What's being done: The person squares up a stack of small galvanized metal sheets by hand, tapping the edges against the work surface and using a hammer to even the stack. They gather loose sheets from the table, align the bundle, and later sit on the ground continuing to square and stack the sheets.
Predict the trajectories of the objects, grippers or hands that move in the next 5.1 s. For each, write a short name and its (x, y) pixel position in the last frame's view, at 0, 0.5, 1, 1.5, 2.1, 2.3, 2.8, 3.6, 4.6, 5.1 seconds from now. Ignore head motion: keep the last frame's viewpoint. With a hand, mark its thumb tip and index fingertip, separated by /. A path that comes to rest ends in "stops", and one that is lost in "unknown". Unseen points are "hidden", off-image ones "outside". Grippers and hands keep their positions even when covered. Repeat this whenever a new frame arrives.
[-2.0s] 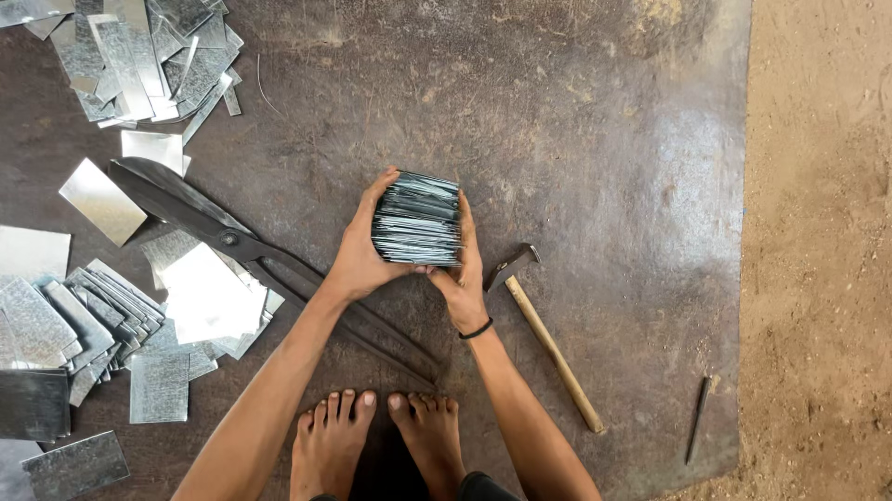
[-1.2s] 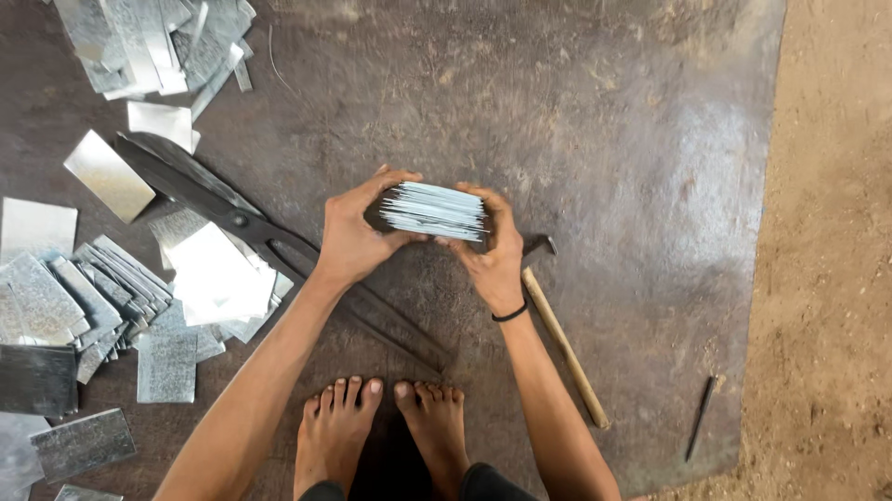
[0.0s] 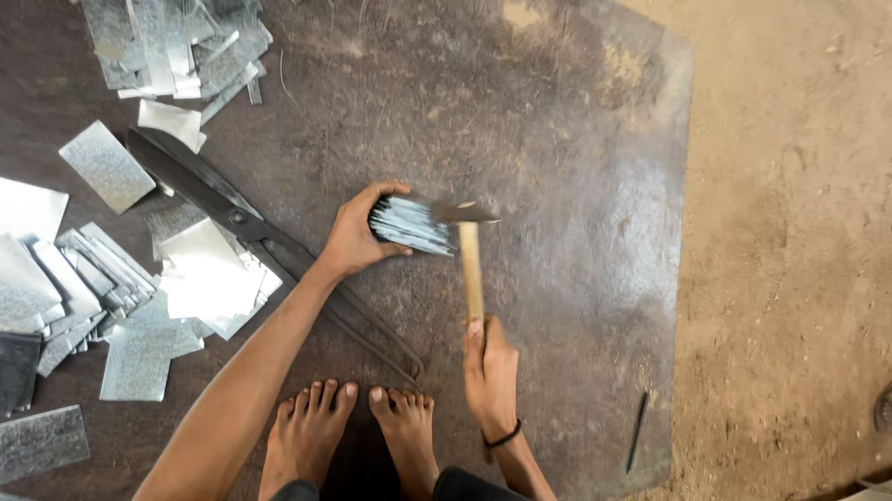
stack of small galvanized metal sheets: (411, 225) (427, 197) (441, 181) (459, 179) (476, 179) (471, 167) (455, 170) (436, 172) (425, 182) (422, 179)
hammer with wooden handle: (474, 301) (483, 287) (499, 259) (533, 256) (535, 311) stops
left hand: (414, 255)/(406, 191) (428, 231)/(420, 165) (444, 217)/(437, 148) (457, 211)/(451, 151) (472, 211)/(470, 151) (463, 202)/(462, 140) (449, 205)/(447, 141) (433, 210)/(431, 143) (422, 213)/(422, 148) (419, 215)/(420, 145)
right hand: (476, 326)/(466, 331) (484, 308)/(481, 313) (504, 275)/(500, 283) (538, 277)/(544, 245) (536, 201)/(539, 186) (501, 181)/(504, 170) (514, 187)/(518, 179) (476, 191)/(470, 179) (426, 245)/(465, 183) (439, 226)/(477, 168)

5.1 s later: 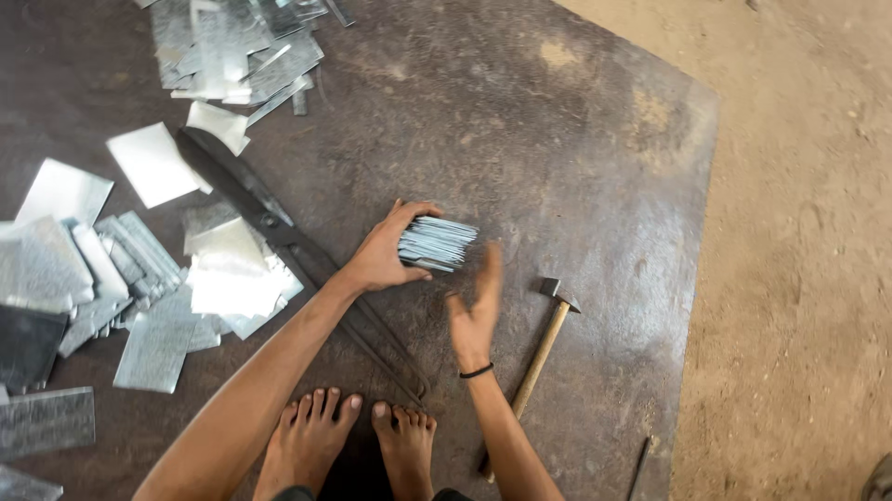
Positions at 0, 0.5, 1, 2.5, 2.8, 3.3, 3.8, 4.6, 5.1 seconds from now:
right hand: (449, 293)/(493, 239) (467, 273)/(467, 266) (448, 292)/(466, 272) (449, 273)/(450, 263) (462, 278)/(468, 271) (430, 296)/(413, 262) (413, 260)/(416, 251) (450, 278)/(454, 252) (519, 373)/(532, 355)

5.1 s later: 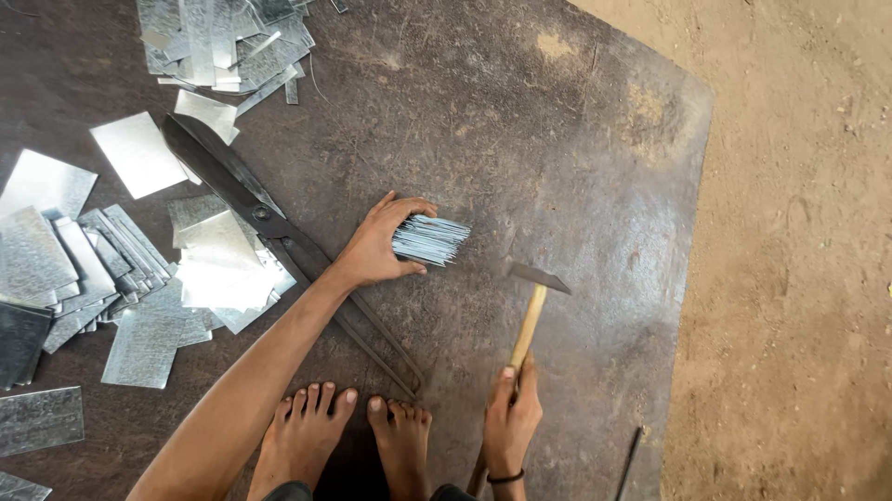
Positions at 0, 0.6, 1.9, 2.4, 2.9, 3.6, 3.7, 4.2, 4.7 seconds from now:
stack of small galvanized metal sheets: (429, 239) (425, 236) (423, 227) (425, 226) (425, 222) (426, 221) (426, 222) (423, 221) (416, 216)
hammer with wooden handle: (517, 359) (475, 333) (492, 324) (459, 304) (493, 332) (516, 338) stops
left hand: (427, 277)/(433, 216) (424, 269)/(427, 206) (423, 261)/(424, 199) (422, 259)/(421, 193) (421, 255)/(420, 194) (422, 253)/(420, 192) (421, 255)/(419, 192) (421, 254)/(415, 189) (413, 236)/(410, 182)
right hand: (518, 364)/(531, 346) (467, 348)/(486, 314) (479, 341)/(502, 307) (452, 329)/(472, 292) (497, 315)/(514, 289) (492, 237)/(492, 231) (488, 236)/(489, 230) (441, 256)/(473, 212) (404, 234)/(401, 198)

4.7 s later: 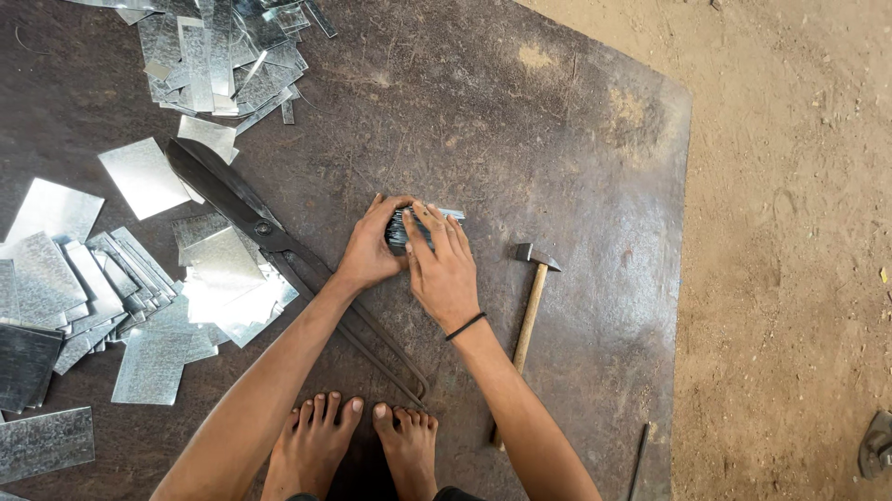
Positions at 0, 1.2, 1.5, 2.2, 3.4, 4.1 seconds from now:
hammer with wooden handle: (524, 340) (524, 340) (524, 340) (524, 340) (471, 320) (456, 328)
left hand: (418, 248)/(413, 197) (424, 264)/(415, 201) (417, 253)/(405, 188) (420, 259)/(405, 193) (430, 275)/(416, 192) (432, 269)/(414, 196)
right hand: (410, 246)/(407, 212) (463, 252)/(468, 220) (402, 251)/(414, 208) (427, 234)/(462, 189) (479, 373)/(493, 341) (466, 378)/(480, 345)

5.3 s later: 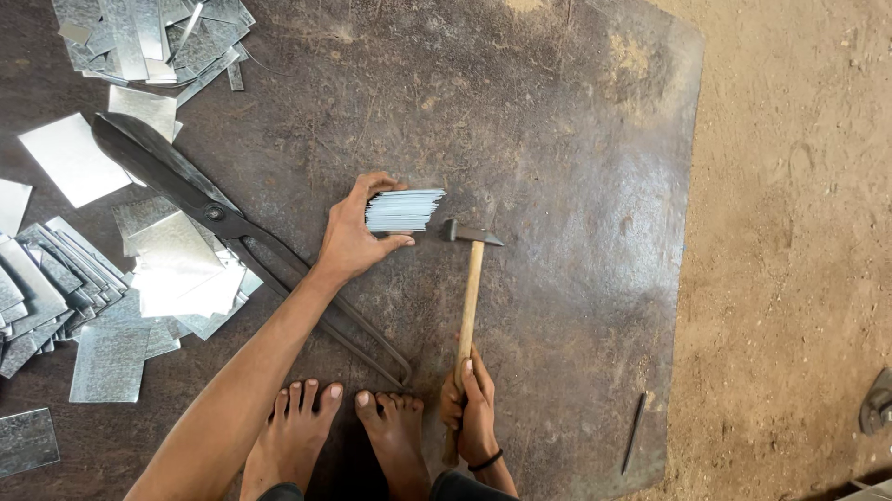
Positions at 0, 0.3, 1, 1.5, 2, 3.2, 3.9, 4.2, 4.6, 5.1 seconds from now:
hammer with wooden handle: (467, 327) (479, 328) (455, 331) (464, 322) (473, 320) (471, 308) (510, 292) (489, 298) (474, 306) (470, 329)
left hand: (414, 242)/(389, 182) (417, 244)/(390, 191) (418, 250)/(400, 192) (416, 248)/(398, 189) (417, 249)/(397, 191) (420, 251)/(397, 192) (426, 249)/(403, 195) (426, 249)/(401, 198) stops
right hand: (468, 362)/(459, 341) (475, 362)/(467, 341) (459, 366)/(453, 342) (466, 359)/(462, 337) (472, 357)/(466, 335) (478, 346)/(470, 323) (499, 345)/(515, 314) (492, 342)/(506, 311) (473, 347)/(463, 326) (470, 372)/(467, 348)

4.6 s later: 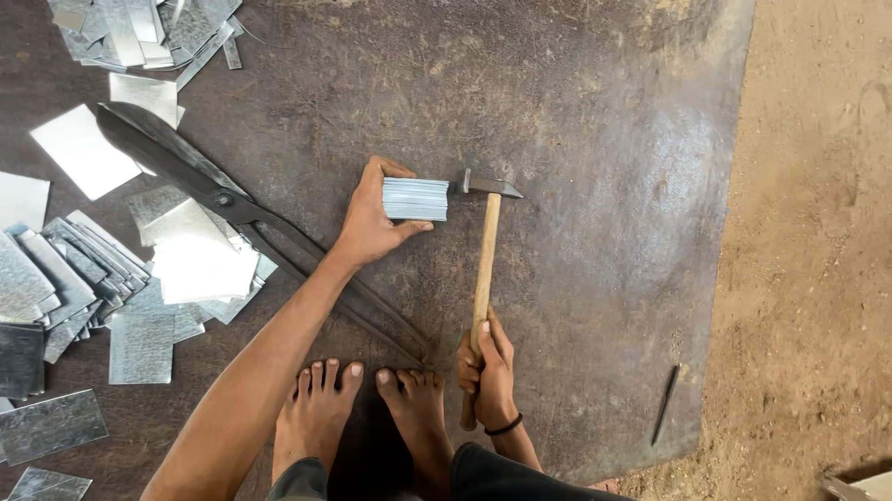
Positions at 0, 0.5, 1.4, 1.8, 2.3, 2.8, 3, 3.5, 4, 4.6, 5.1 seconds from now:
stack of small galvanized metal sheets: (415, 199) (417, 197) (416, 197) (415, 198) (414, 198) (414, 181) (413, 158) (407, 146) (414, 150) (416, 148) (415, 155)
hammer with wooden handle: (484, 284) (481, 306) (501, 288) (472, 290) (491, 303) (516, 305) (517, 307) (543, 236) (517, 224) (520, 222) (527, 213)
left hand: (433, 224)/(404, 176) (434, 222)/(404, 180) (435, 219)/(403, 180) (435, 221)/(406, 181) (436, 220)/(406, 182) (429, 210)/(404, 163) (429, 193)/(401, 148) (424, 145)/(395, 98) (416, 185)/(407, 125) (401, 170)/(405, 112) (391, 168)/(396, 147)
right hand: (485, 325)/(476, 302) (483, 348)/(481, 324) (499, 338)/(518, 307) (482, 337)/(497, 304) (498, 342)/(514, 313) (512, 345)/(529, 319) (513, 346)/(530, 319) (538, 293)/(561, 260) (519, 272)/(537, 241) (524, 271)/(542, 237) (526, 275)/(549, 242)

